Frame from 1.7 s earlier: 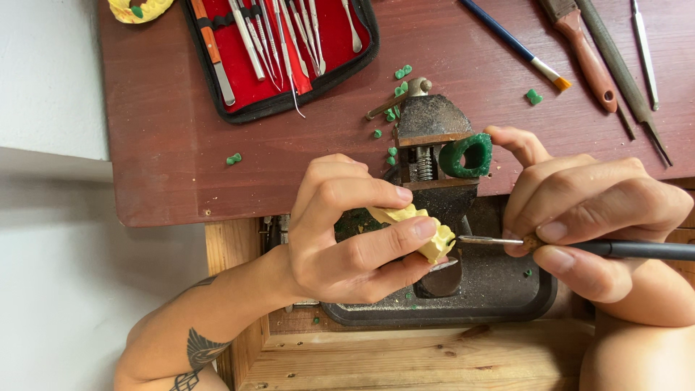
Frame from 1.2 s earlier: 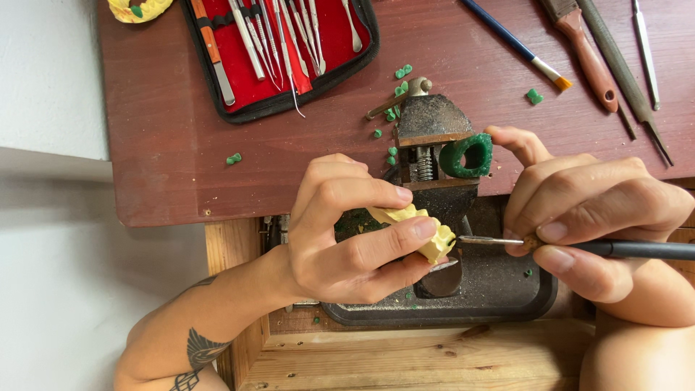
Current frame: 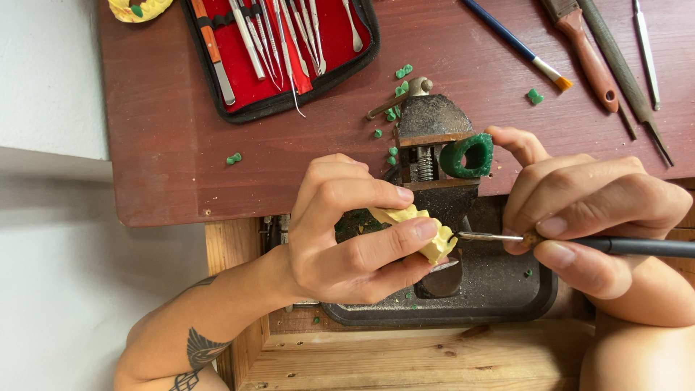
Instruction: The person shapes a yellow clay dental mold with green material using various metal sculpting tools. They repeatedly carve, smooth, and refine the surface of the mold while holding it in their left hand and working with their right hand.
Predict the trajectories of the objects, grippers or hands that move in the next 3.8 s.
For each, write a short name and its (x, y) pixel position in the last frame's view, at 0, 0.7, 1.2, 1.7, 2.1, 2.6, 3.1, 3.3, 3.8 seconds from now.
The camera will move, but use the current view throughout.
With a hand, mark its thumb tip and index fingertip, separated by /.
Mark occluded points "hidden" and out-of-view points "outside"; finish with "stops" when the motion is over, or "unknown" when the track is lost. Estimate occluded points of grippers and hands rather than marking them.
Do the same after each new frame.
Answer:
left hand: (437, 250)/(426, 229) (434, 250)/(426, 227) (435, 253)/(426, 229) (435, 251)/(427, 231) (436, 250)/(428, 230) (435, 251)/(426, 228) (440, 254)/(425, 240) (441, 249)/(428, 246) (441, 248)/(428, 245)

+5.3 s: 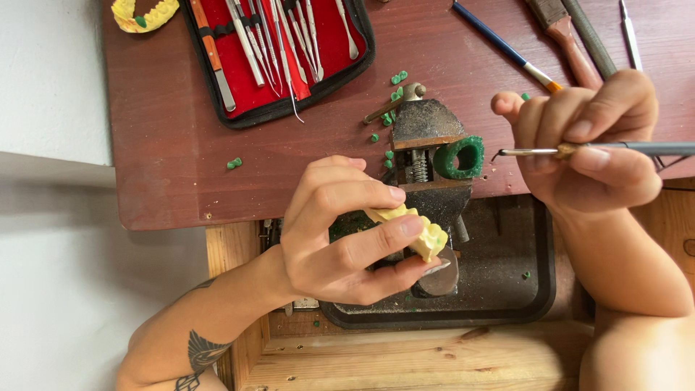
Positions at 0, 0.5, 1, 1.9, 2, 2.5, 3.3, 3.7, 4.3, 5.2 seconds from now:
yellow dental mold: (417, 229) (419, 227) (418, 223) (418, 220) (418, 221) (418, 222) (417, 219) (417, 219) (408, 251) (404, 254)
dark-handled wax sculpting pen: (603, 149) (595, 138) (595, 139) (596, 139) (595, 139) (596, 138) (595, 138) (594, 138) (611, 209) (571, 259)
left hand: (430, 260)/(411, 227) (431, 257)/(411, 220) (443, 249)/(415, 211) (431, 240)/(415, 204) (432, 239)/(414, 205) (431, 242)/(418, 206) (425, 237)/(416, 205) (428, 239)/(418, 204) (405, 282)/(419, 227) (405, 286)/(427, 229)
right hand: (584, 160)/(586, 134) (564, 148)/(567, 129) (565, 146)/(567, 131) (565, 146)/(567, 131) (565, 148)/(567, 129) (563, 145)/(568, 129) (564, 145)/(566, 130) (565, 145)/(567, 129) (596, 216)/(608, 203) (532, 272)/(536, 255)

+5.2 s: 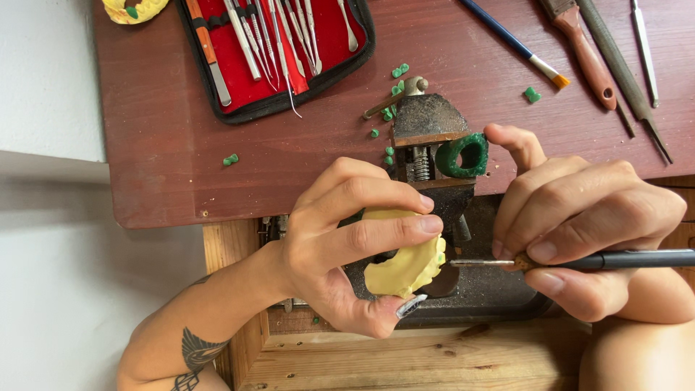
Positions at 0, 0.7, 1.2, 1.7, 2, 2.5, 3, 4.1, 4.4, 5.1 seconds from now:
yellow dental mold: (407, 255) (407, 256) (409, 256) (408, 256) (410, 256) (409, 256) (410, 257) (413, 256) (413, 252) (424, 228)
dark-handled wax sculpting pen: (581, 261) (580, 259) (581, 256) (583, 251) (582, 255) (580, 252) (581, 254) (583, 246) (625, 188) (606, 128)
left hand: (408, 288)/(431, 229) (408, 289)/(431, 231) (409, 289)/(433, 232) (409, 290)/(432, 233) (410, 291)/(432, 233) (412, 294)/(433, 233) (410, 294)/(432, 236) (412, 288)/(429, 241) (407, 293)/(418, 235) (431, 248)/(424, 216)
right hand: (540, 274)/(544, 256) (534, 267)/(545, 253) (535, 266)/(544, 252) (541, 261)/(546, 247) (542, 264)/(548, 251) (533, 262)/(539, 248) (539, 262)/(542, 252) (544, 259)/(546, 245) (609, 192)/(620, 179) (575, 131)/(582, 114)

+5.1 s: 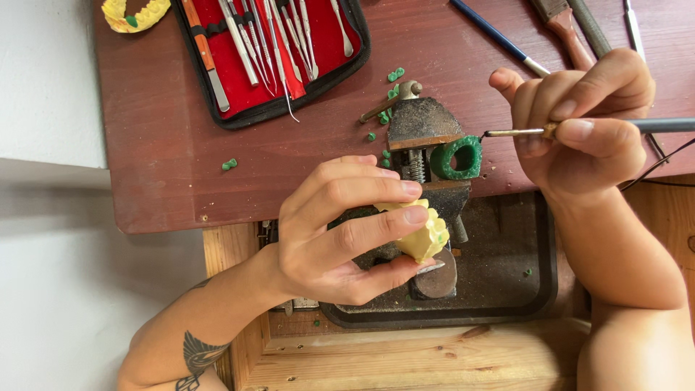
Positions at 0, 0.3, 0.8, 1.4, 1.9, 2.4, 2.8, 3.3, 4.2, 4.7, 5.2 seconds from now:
yellow dental mold: (418, 229) (418, 228) (418, 227) (420, 227) (422, 227) (421, 230) (419, 231) (410, 249) stops
dark-handled wax sculpting pen: (597, 128) (598, 127) (597, 125) (597, 124) (597, 125) (597, 126) (597, 127) (580, 240) (561, 247) stops
left hand: (426, 249)/(417, 217) (425, 252)/(421, 215) (425, 247)/(422, 221) (423, 244)/(423, 221) (422, 245)/(423, 217) (420, 246)/(426, 225) (417, 248)/(428, 224) (397, 258)/(425, 235) (399, 270)/(426, 235) stops
right hand: (567, 132)/(574, 115) (566, 129)/(574, 115) (561, 126)/(572, 111) (564, 124)/(572, 112) (563, 126)/(571, 114) (560, 127)/(571, 114) (564, 130)/(571, 116) (542, 253)/(544, 246) (521, 258)/(531, 247) stops

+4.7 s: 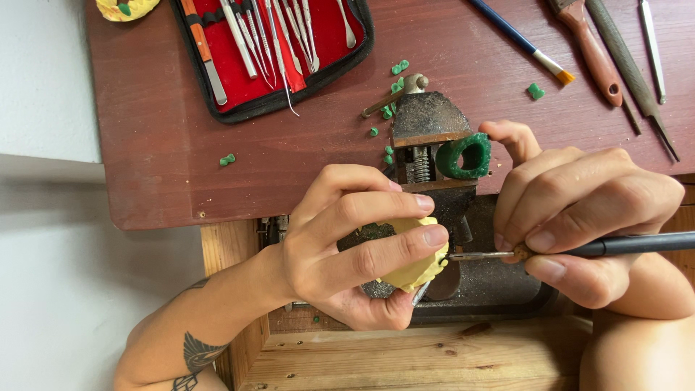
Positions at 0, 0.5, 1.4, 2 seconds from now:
yellow dental mold: (416, 255) (415, 256) (418, 255) (412, 235)
left hand: (405, 270)/(437, 238) (405, 268)/(436, 238) (406, 267)/(436, 242) (424, 248)/(423, 254)
right hand: (539, 260)/(544, 248) (537, 261)/(545, 249) (552, 255)/(555, 239) (541, 261)/(556, 250)

